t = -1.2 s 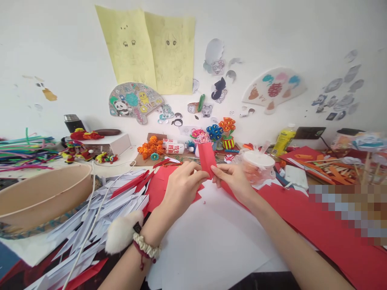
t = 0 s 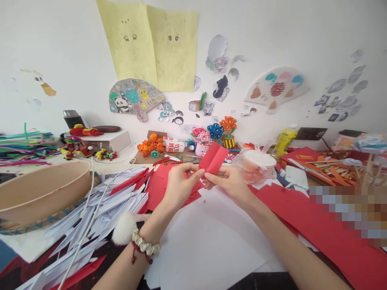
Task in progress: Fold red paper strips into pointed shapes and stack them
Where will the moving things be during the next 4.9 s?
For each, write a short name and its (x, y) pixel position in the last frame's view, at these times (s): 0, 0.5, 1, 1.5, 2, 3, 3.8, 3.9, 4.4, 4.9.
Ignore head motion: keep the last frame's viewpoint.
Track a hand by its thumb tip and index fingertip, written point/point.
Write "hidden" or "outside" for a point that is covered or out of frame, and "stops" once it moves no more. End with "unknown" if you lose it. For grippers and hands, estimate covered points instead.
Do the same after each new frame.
small folded red paper strip: (213, 159) (213, 158) (215, 158) (214, 159) (210, 162) (208, 184) (210, 177) (211, 177) (214, 178) (215, 181)
left hand: (203, 169)/(203, 176) (204, 170)/(204, 176) (206, 169)/(205, 184) (206, 171)/(205, 182) (201, 167)/(200, 172) (197, 169)/(197, 174) (204, 168)/(202, 172) stops

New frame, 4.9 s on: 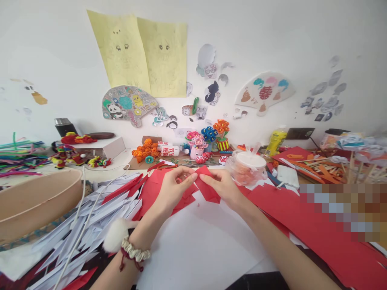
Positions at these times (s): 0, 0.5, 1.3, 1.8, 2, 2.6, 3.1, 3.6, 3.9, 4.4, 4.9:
small folded red paper strip: (207, 184) (205, 179) (205, 181) (206, 181) (206, 181) (206, 181) (207, 180) (207, 189) (194, 161) (206, 164) (200, 172)
left hand: (198, 174)/(197, 176) (198, 173)/(196, 175) (200, 175)/(196, 178) (195, 171)/(196, 174) (195, 172)/(196, 176) (195, 172)/(195, 180) (200, 177)/(196, 189) (197, 176)/(195, 182) (191, 169)/(188, 171) (197, 180)/(198, 174) (199, 185)/(200, 188)
right hand: (199, 176)/(194, 178) (199, 178)/(193, 175) (199, 178)/(195, 178) (200, 178)/(197, 177) (199, 179)/(196, 177) (200, 179)/(196, 179) (201, 178)/(200, 180) (198, 185)/(197, 185) (203, 170)/(205, 159) (203, 172)/(206, 183) (201, 182)/(206, 192)

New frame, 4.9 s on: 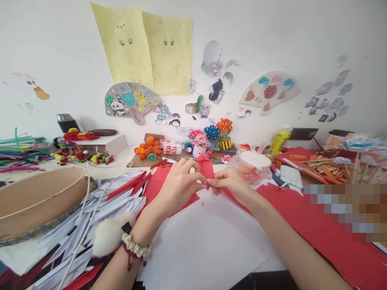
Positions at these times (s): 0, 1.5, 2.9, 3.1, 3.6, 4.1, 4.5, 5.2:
small folded red paper strip: (206, 171) (209, 162) (214, 158) (214, 159) (213, 162) (209, 188) (207, 210) (209, 209)
left hand: (205, 183)/(206, 186) (203, 169)/(202, 178) (208, 175)/(207, 181) (206, 176)/(205, 182) (201, 169)/(201, 178) (202, 187)/(196, 194) (198, 206)/(197, 207) (200, 204)/(201, 204)
right hand: (207, 181)/(211, 191) (205, 174)/(201, 175) (209, 172)/(209, 176) (208, 172)/(208, 178) (207, 170)/(206, 180) (216, 180)/(216, 180) (217, 207)/(217, 207) (217, 208)/(215, 205)

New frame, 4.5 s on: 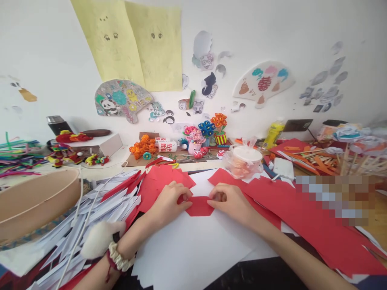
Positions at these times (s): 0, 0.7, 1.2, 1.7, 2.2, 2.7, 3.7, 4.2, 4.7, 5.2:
left hand: (190, 203)/(190, 204) (193, 201)/(194, 200) (192, 199)/(196, 201) (193, 202)/(198, 200) (191, 200)/(193, 203) (190, 200)/(191, 205) (188, 203)/(188, 205) (186, 200)/(183, 209) (188, 201)/(183, 208) (191, 199)/(185, 201)
right hand: (209, 203)/(209, 202) (209, 204)/(207, 201) (208, 201)/(206, 200) (210, 200)/(204, 200) (209, 201)/(203, 199) (209, 208)/(193, 206) (209, 212)/(191, 211) stops

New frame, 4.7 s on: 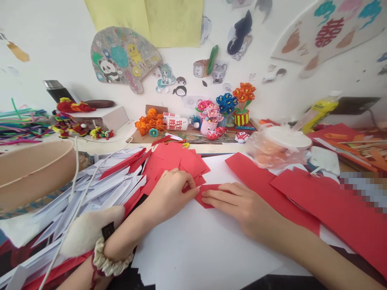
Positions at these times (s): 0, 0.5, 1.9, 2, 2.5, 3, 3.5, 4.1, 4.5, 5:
small folded red paper strip: (209, 195) (209, 195) (212, 198) (213, 198) (214, 198) (214, 198) (214, 199) (216, 201) stops
left hand: (199, 188)/(193, 195) (203, 185)/(195, 187) (197, 190)/(198, 190) (198, 190)/(199, 190) (198, 192)/(201, 191) (198, 192)/(203, 190) (197, 190)/(203, 194) (198, 191)/(208, 195) (201, 193)/(209, 195) (201, 197)/(208, 198)
right hand: (230, 205)/(202, 200) (229, 204)/(203, 199) (226, 191)/(223, 189) (226, 192)/(222, 189) (226, 190)/(224, 189) (228, 192)/(224, 191) (227, 193)/(220, 191) (234, 193)/(220, 192) (234, 195)/(221, 194) (233, 196)/(221, 196)

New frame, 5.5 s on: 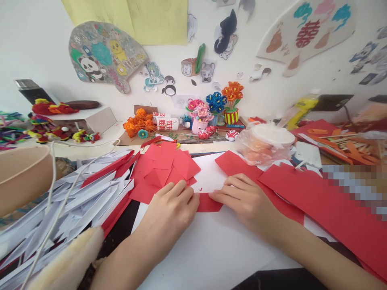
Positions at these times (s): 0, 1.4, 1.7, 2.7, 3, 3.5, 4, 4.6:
small folded red paper strip: (207, 202) (206, 202) (204, 202) (204, 206) (194, 188) (199, 185) (202, 181) (201, 195)
left hand: (191, 201)/(194, 205) (177, 200)/(196, 193) (181, 198)/(195, 196) (200, 197)/(197, 201) (192, 183)/(186, 188) (198, 187)/(191, 191) (195, 184)/(191, 181) (191, 189)/(187, 201)
right hand: (223, 197)/(212, 200) (228, 193)/(212, 189) (218, 196)/(208, 191) (203, 195)/(204, 200) (197, 180)/(193, 178) (203, 174)/(198, 166) (205, 197)/(206, 194) (215, 207)/(212, 195)

